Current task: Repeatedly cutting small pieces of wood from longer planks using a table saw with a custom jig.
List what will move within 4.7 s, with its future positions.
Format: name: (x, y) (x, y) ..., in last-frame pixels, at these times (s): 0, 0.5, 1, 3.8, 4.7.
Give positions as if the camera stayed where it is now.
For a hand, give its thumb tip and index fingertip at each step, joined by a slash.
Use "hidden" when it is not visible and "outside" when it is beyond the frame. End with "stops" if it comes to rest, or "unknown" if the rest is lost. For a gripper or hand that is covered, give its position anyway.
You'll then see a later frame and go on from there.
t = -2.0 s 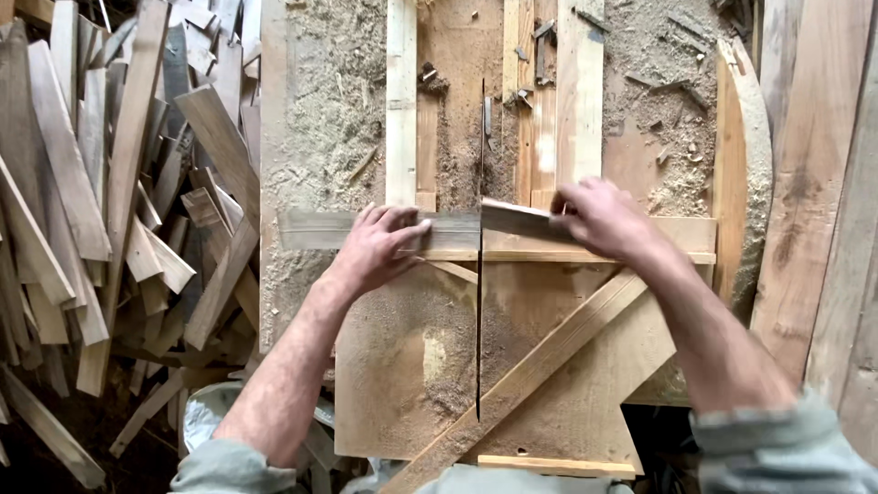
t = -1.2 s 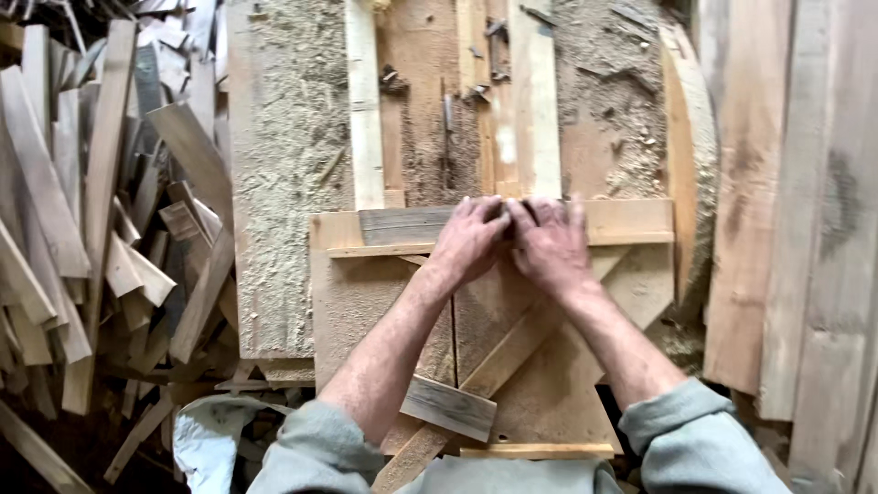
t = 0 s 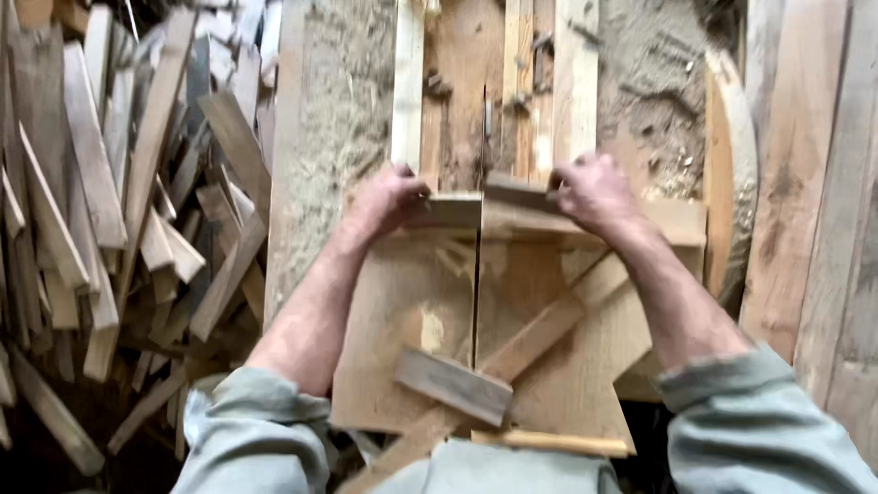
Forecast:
short grey wood piece: (454, 386) (443, 383) outside hidden hidden
short grey plank: (439, 211) (424, 384) outside hidden hidden
short grey wood piece: (528, 196) (448, 373) outside hidden hidden
long grey plank: hidden hidden hidden outside (194, 371)
left hand: (422, 211)/(420, 191) (410, 400)/(413, 390) outside outside (135, 413)/(180, 342)
right hand: (548, 197)/(555, 187) (450, 381)/(461, 359) outside outside (472, 409)/(489, 380)

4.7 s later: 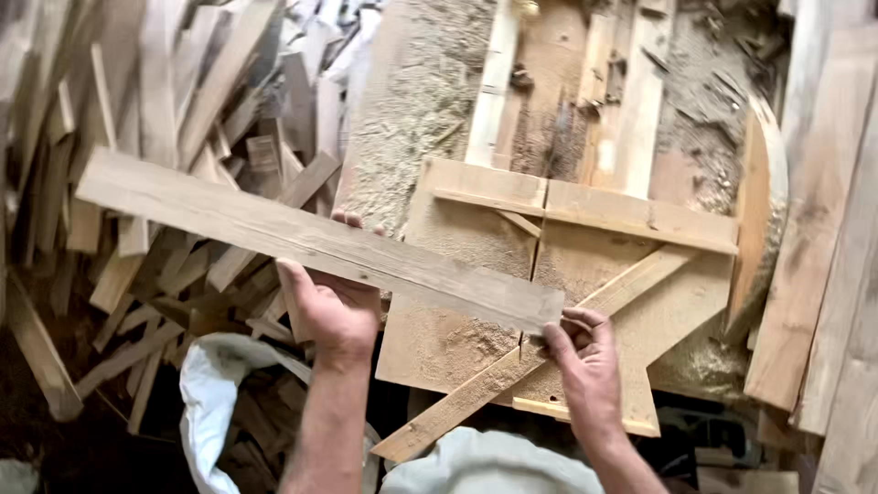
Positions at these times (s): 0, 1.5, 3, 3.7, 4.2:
wooden crosscut sled jig: (549, 295) (543, 293) (551, 245) (542, 303) (546, 298)
long grey plank: (322, 247) (400, 164) (410, 112) (479, 192) (500, 194)
left hand: (285, 261)/(319, 214) (409, 194)/(423, 157) (493, 170)/(521, 134) (586, 247)/(597, 216) (584, 244)/(592, 210)
right hand: (556, 332)/(570, 313) (542, 229)/(542, 207) (610, 186)/(616, 177) (666, 299)/(665, 286) (597, 244)/(606, 191)

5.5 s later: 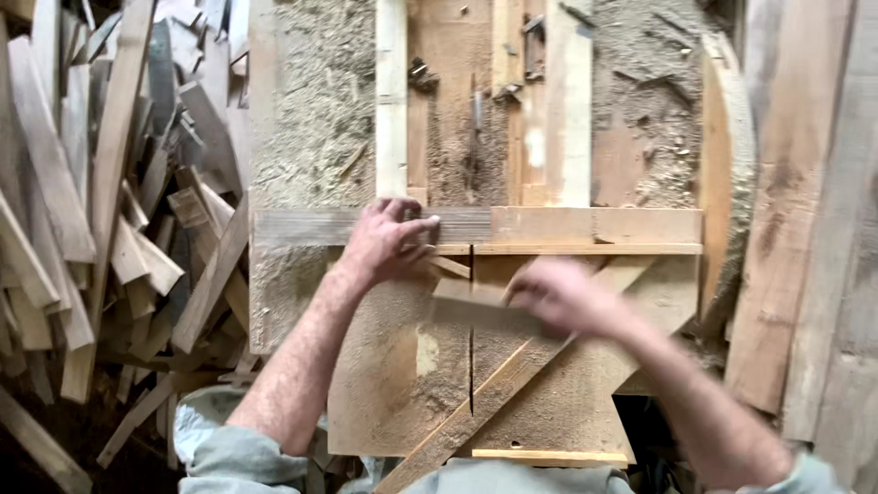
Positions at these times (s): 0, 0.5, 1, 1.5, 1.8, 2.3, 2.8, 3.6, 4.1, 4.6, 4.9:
wooden crosscut sled jig: (494, 329) (494, 329) (491, 311) (494, 235) (491, 289) (496, 335) (496, 334) (491, 237) (492, 340) stops
long grey plank: (373, 226) (467, 225) (465, 209) (415, 130) (407, 180) (488, 226) (521, 227) (519, 128) (522, 231) (563, 346) (457, 395)
short grey wood piece: (494, 316) (459, 403) (459, 403) (459, 403) (459, 403) (459, 403) (459, 403) (459, 403) (459, 403) (459, 403) (458, 428)
short grey wood piece: hidden hidden hidden (525, 128) (524, 178) (458, 405) (458, 405) (458, 405) (458, 405) (458, 405) (462, 422)
left hand: (430, 254)/(436, 229) (525, 246)/(530, 225) (408, 247)/(418, 201) (404, 173)/(418, 132) (403, 216)/(415, 179) (487, 254)/(490, 231) (513, 244)/(513, 222) (400, 169)/(398, 154) (425, 229)/(415, 230) (418, 61)/(419, 42) (422, 425)/(432, 424)
right hand: (520, 308)/(512, 295) (562, 294)/(569, 262) (524, 233)/(525, 192) (524, 156)/(526, 117) (521, 193)/(524, 159) (515, 372)/(518, 357) (531, 261)/(527, 211) (531, 162)/(525, 120) (538, 231)/(541, 222) (579, 345)/(569, 338) (460, 399)/(472, 381)

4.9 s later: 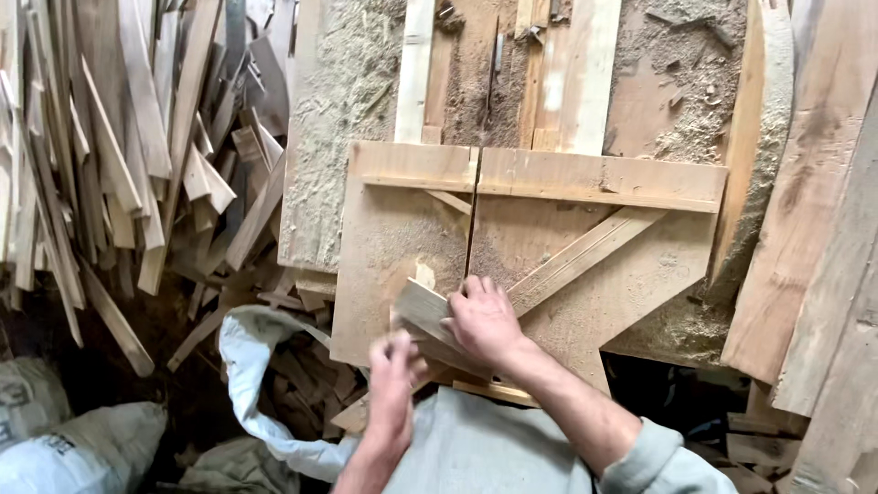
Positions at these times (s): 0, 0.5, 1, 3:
long grey plank: (442, 318) (419, 330) (494, 488) hidden
short grey wood piece: (442, 351) (427, 334) (483, 469) hidden
short grey wood piece: (439, 338) (420, 336) (489, 484) hidden
left hand: (395, 324)/(408, 330) (413, 339)/(424, 336) outside/(486, 449) unknown
right hand: (443, 322)/(459, 309) (420, 357)/(439, 340) (493, 475)/(533, 445) outside

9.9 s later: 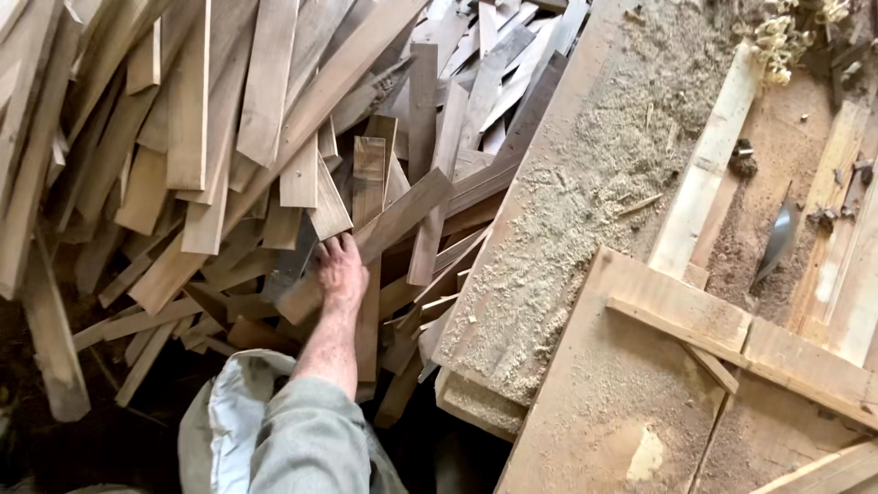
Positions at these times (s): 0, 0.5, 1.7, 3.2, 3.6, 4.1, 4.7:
wooden crosscut sled jig: (720, 432) (720, 432) (720, 432) (712, 470) (713, 459) (729, 391) (712, 449)
cracked grey-brown plank: (368, 244) (401, 299) (695, 460) (616, 280) (623, 275) (641, 205) (631, 262)
left hand: (359, 267)/(347, 244) (426, 346)/(384, 340) (641, 407)/(627, 398) (654, 359)/(699, 317) (654, 354)/(706, 314) (671, 290)/(721, 252) (660, 341)/(715, 298)

